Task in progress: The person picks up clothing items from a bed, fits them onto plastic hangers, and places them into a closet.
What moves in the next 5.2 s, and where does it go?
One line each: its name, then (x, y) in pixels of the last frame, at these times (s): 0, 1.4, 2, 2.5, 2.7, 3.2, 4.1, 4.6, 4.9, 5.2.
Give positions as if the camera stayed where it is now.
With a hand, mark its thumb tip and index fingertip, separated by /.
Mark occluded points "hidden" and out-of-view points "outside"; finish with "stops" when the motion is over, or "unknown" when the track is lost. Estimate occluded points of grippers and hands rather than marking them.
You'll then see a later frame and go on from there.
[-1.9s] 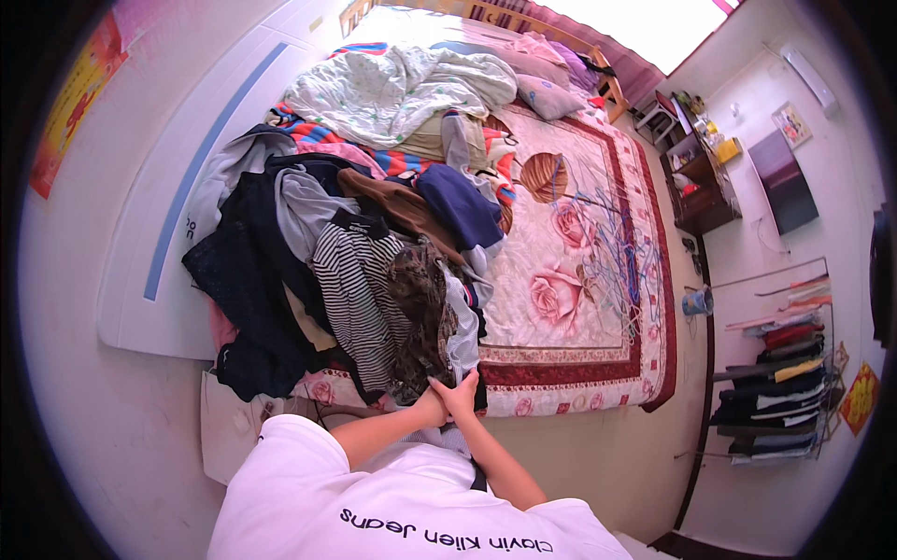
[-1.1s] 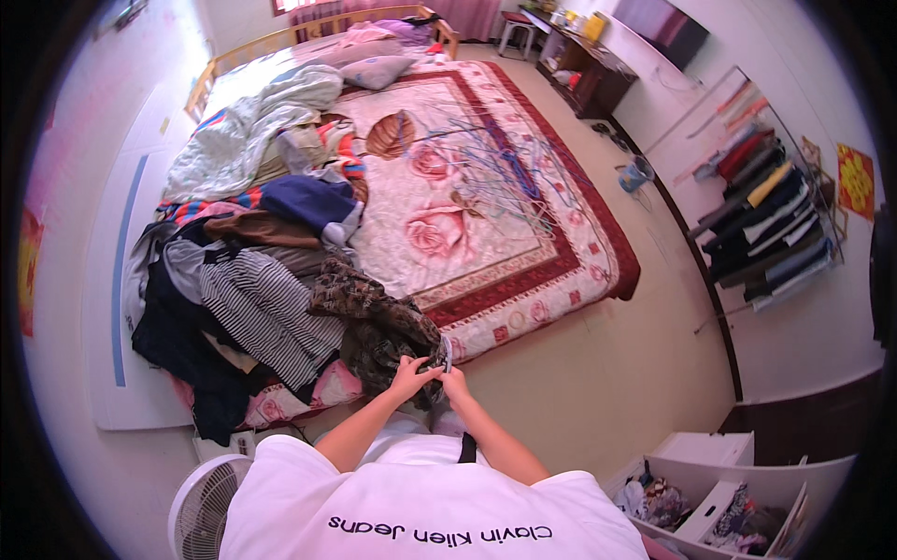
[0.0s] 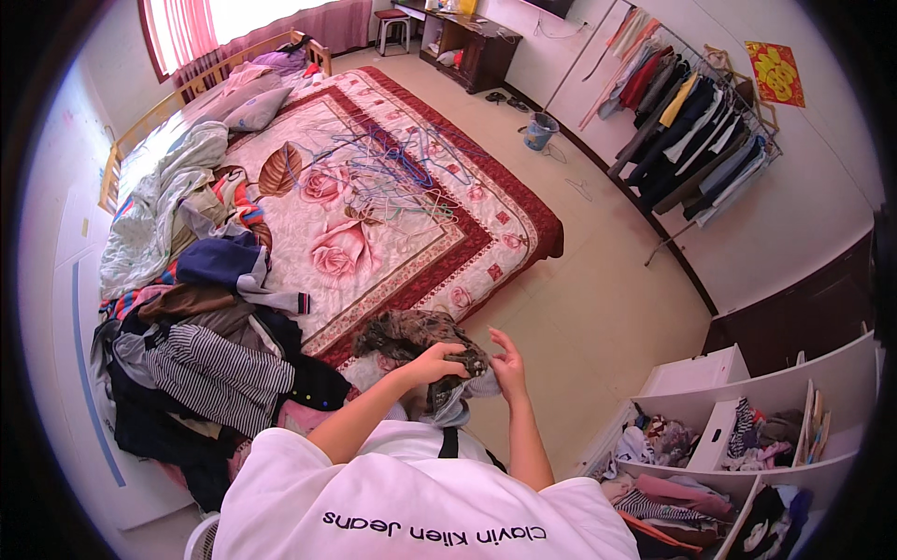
camouflage jacket: (428, 353) (545, 299) (552, 254) (540, 216) (545, 208) (578, 191) (512, 184) (499, 179) (491, 188) (484, 208)
left hand: (463, 376)/(473, 363) (518, 282)/(522, 280) (507, 228)/(508, 220) (503, 198)/(499, 201) (508, 191)/(505, 196) (564, 211)/(555, 198) (495, 186)/(492, 185) (500, 174)/(485, 180) (495, 173)/(481, 178) (480, 197)/(473, 203)
right hand: (495, 355)/(496, 333) (594, 294)/(590, 287) (598, 244)/(592, 242) (581, 216)/(576, 208) (582, 200)/(576, 198) (597, 181)/(590, 168) (537, 182)/(527, 174) (514, 172)/(501, 169) (501, 181)/(489, 180) (492, 180)/(487, 180)

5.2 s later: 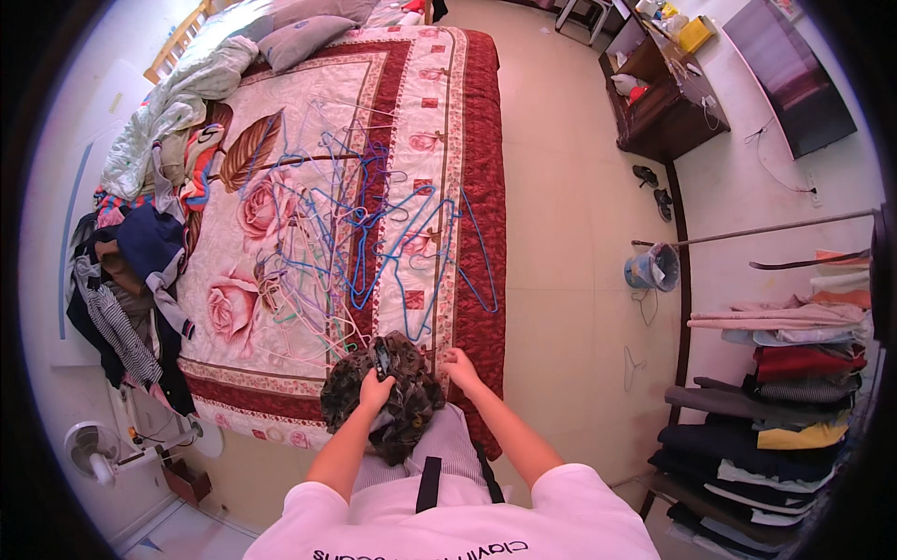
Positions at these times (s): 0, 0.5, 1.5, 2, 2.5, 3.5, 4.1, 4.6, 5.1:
camouflage jacket: (384, 396) (385, 394) (386, 403) (357, 435) (341, 464) (326, 507) (316, 522) (303, 528) (313, 499)
blue plastic hanger: (478, 256) (478, 256) (467, 329) (427, 443) (408, 459) (375, 458) (356, 477) (329, 518) (314, 523)
left hand: (393, 378)/(385, 372) (400, 390)/(394, 386) (375, 412)/(359, 385) (304, 416)/(305, 404) (294, 451)/(295, 425) (314, 512)/(309, 476) (288, 507)/(278, 505) (268, 512)/(262, 504) (257, 519)/(252, 511)
right hand: (437, 364)/(443, 350) (462, 305)/(488, 274) (472, 382)/(469, 375) (489, 490)/(470, 481) (474, 497)/(463, 488) (424, 494)/(411, 483) (411, 510)/(395, 503) (395, 480)/(399, 456) (384, 462)/(381, 452)

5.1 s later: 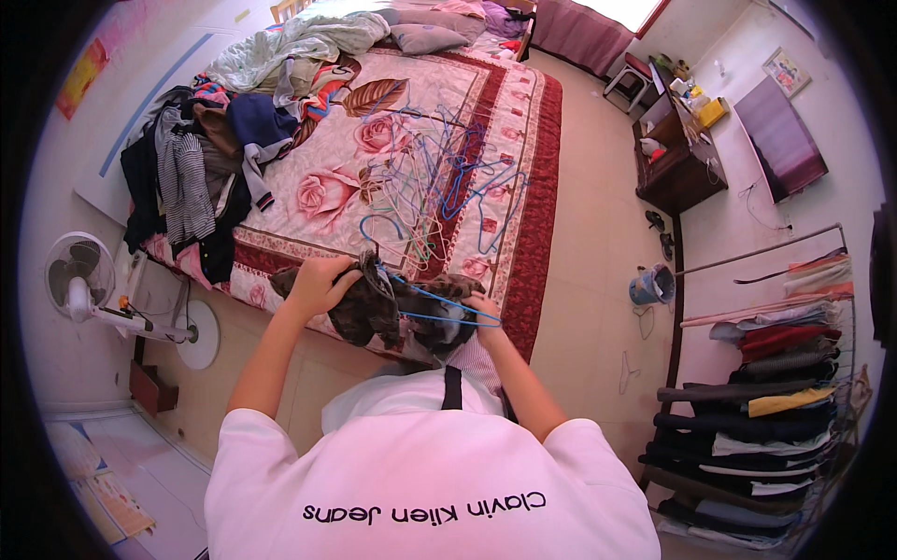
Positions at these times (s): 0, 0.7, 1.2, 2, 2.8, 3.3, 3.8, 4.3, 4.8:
camouflage jacket: (399, 305) (404, 293) (401, 282) (407, 284) (401, 279) (402, 283) (416, 267) (421, 267) (448, 295)
blue plastic hanger: (418, 297) (398, 281) (412, 271) (416, 264) (421, 251) (418, 264) (399, 250) (426, 238) (463, 268)
left hand: (359, 274)/(353, 270) (346, 260)/(333, 263) (359, 243)/(346, 243) (358, 245)/(346, 245) (365, 252)/(353, 247) (383, 267)/(367, 269) (368, 265)/(361, 265) (382, 264)/(379, 258) (375, 292)/(387, 272)
right hand: (465, 302)/(462, 296) (483, 261)/(493, 266) (488, 254)/(498, 259) (477, 278)/(483, 259) (457, 263)/(469, 262) (455, 266)/(460, 255) (457, 266)/(460, 251) (460, 264)/(473, 266) (503, 290)/(509, 294)

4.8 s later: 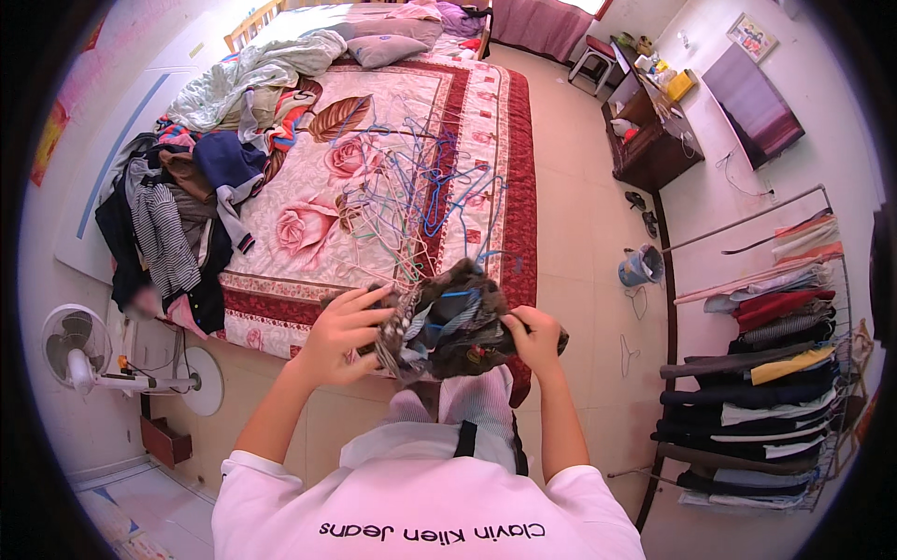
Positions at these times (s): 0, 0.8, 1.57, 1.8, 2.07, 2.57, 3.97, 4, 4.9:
camouflage jacket: (448, 329) (472, 352) (458, 455) (425, 501) (380, 529) outside outside outside outside
blue plastic hanger: (460, 301) (498, 311) (434, 418) (376, 477) (324, 522) outside outside outside outside
left hand: (380, 349)/(388, 327) (391, 343)/(378, 314) (390, 493)/(373, 497) (365, 537)/(348, 541) outside outside outside outside outside
right hand: (502, 318)/(509, 320) (545, 319)/(552, 318) (508, 365)/(511, 357) (458, 399)/(456, 389) (400, 409)/(390, 391) (334, 549)/(320, 542) outside outside outside

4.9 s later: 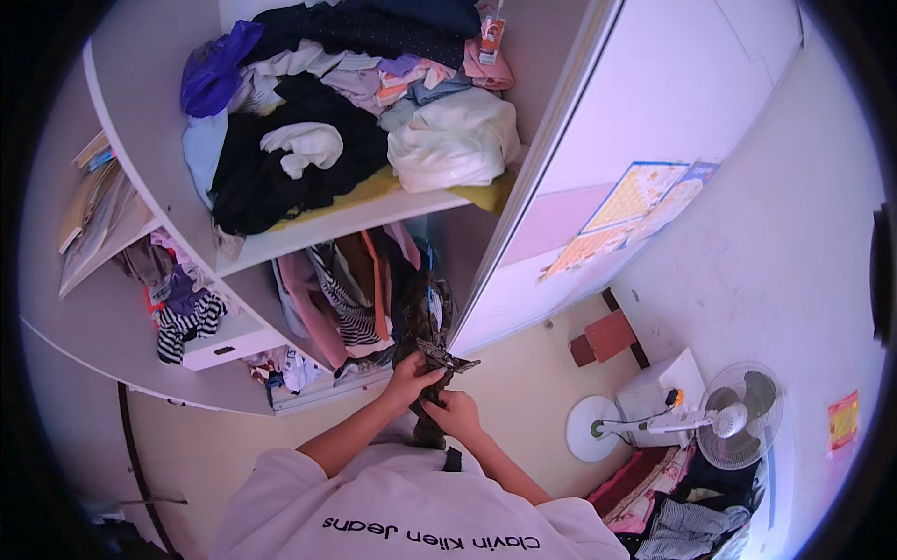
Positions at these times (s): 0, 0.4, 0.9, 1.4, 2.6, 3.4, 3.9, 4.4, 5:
camouflage jacket: (428, 343) (431, 290) (427, 290) (409, 296) (419, 271) stops
blue plastic hanger: (430, 287) (442, 255) hidden hidden hidden hidden hidden hidden hidden
left hand: (442, 374)/(440, 360) (444, 310)/(444, 303) (432, 256)/(428, 246) (416, 241)/(403, 236) (459, 344)/(462, 348) (518, 480)/(518, 479) (524, 532)/(522, 530) (570, 545)/(566, 544) (608, 514)/(603, 514)
right hand: (424, 404)/(440, 410) (427, 341)/(441, 347) (424, 285)/(436, 287) (412, 254)/(415, 244) (454, 346)/(458, 344) (516, 484)/(518, 482) (520, 534)/(521, 531) (570, 548)/(568, 546) (605, 515)/(603, 514)

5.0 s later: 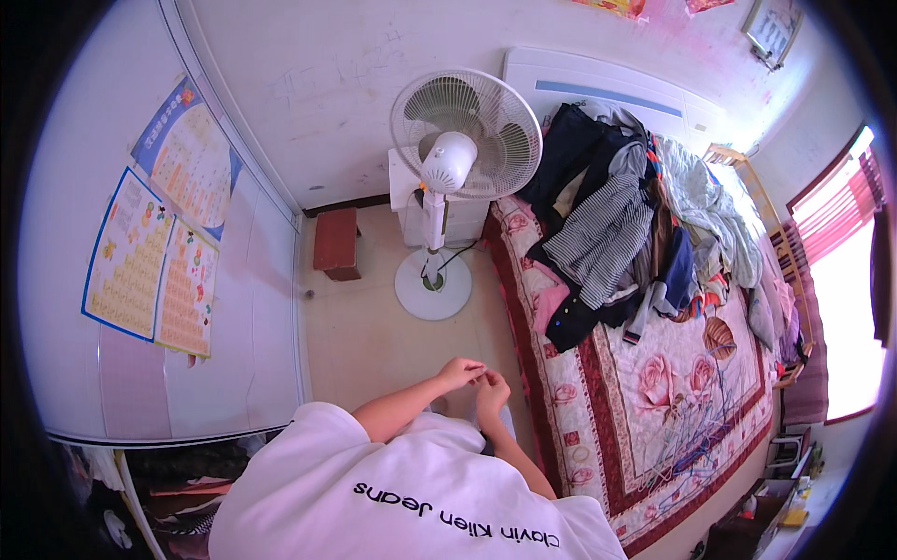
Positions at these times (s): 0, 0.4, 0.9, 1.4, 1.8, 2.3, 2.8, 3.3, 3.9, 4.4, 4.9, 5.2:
black and white striped shirt: (603, 238) (603, 238) (603, 238) (603, 238) (603, 238) (607, 230) (574, 268) (590, 262) (582, 335) (556, 421) (549, 479) (556, 498)
left hand: (484, 369)/(486, 368) (527, 327)/(528, 328) (578, 306)/(577, 308) (572, 289)/(571, 293) (575, 239)/(573, 240) (618, 194)/(615, 180) (563, 256)/(570, 253) (588, 239)/(592, 235) (593, 317)/(594, 321) (588, 398)/(588, 403) (578, 474)/(573, 484) (599, 503)/(589, 508)
right hand: (483, 373)/(484, 372) (525, 331)/(526, 329) (581, 308)/(580, 306) (574, 286)/(573, 286) (585, 266)/(584, 265) (629, 229)/(641, 239) (559, 299)/(562, 306) (583, 286)/(584, 293) (575, 393)/(572, 396) (519, 468)/(515, 469) (530, 499)/(522, 507) (527, 527)/(517, 525)

